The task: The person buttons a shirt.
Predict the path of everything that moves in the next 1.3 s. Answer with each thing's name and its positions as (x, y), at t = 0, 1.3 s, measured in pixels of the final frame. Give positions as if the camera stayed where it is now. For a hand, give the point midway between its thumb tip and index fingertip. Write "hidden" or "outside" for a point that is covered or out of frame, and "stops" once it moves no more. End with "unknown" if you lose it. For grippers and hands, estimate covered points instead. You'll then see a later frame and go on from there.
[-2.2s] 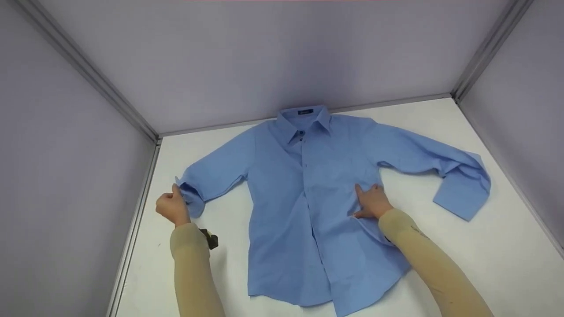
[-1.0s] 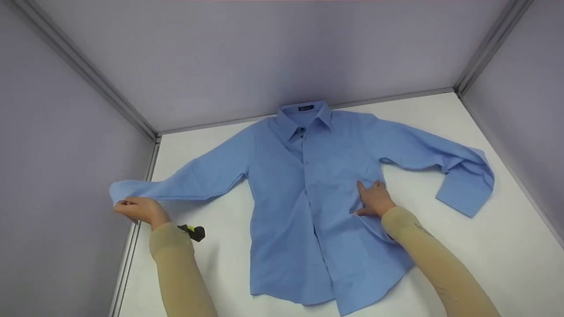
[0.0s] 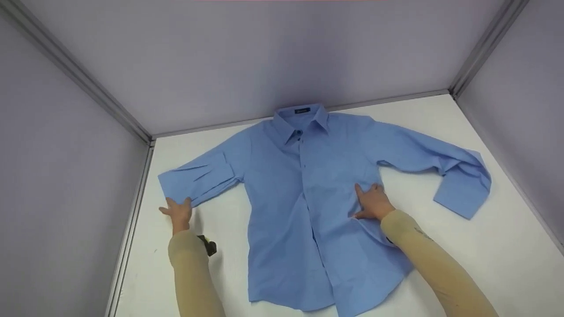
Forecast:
right hand: (355, 201) (426, 173)

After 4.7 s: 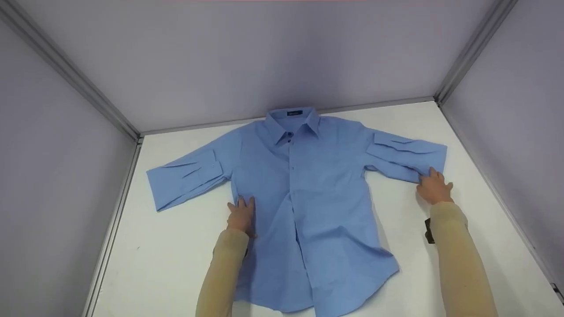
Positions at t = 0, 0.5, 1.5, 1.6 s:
left hand: (253, 218) (253, 218) (239, 220) (238, 219)
right hand: (421, 181) (394, 178) (362, 190) (362, 188)

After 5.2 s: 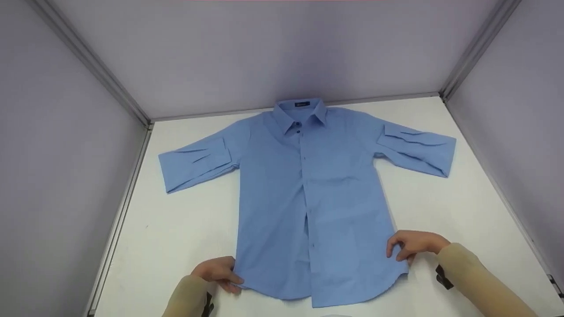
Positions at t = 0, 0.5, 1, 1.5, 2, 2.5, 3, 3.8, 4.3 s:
left hand: (239, 284) (241, 238) (293, 222) (311, 237) (311, 244) (311, 249) (323, 264) (278, 248) (258, 231)
right hand: (393, 259) (375, 210) (321, 207) (308, 211) (324, 194) (310, 201) (306, 207) (340, 220) (368, 215)

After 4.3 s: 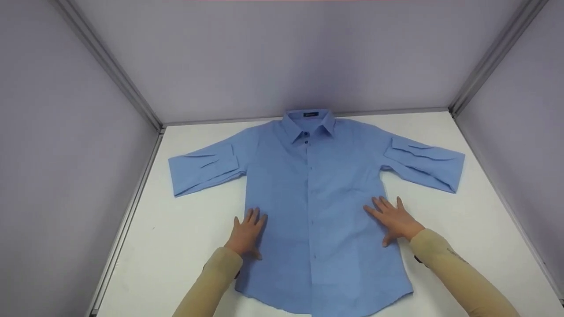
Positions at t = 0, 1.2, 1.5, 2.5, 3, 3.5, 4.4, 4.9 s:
light blue button-up shirt: (314, 206) (314, 204) (314, 203) (313, 199) (312, 196) (312, 194) (312, 192) (313, 189)
left hand: (262, 238) (261, 217) (262, 212) (261, 190) (264, 188) (264, 184) (265, 181) (267, 176)
right hand: (373, 227) (368, 209) (367, 206) (363, 195) (360, 191) (359, 191) (356, 190) (354, 187)

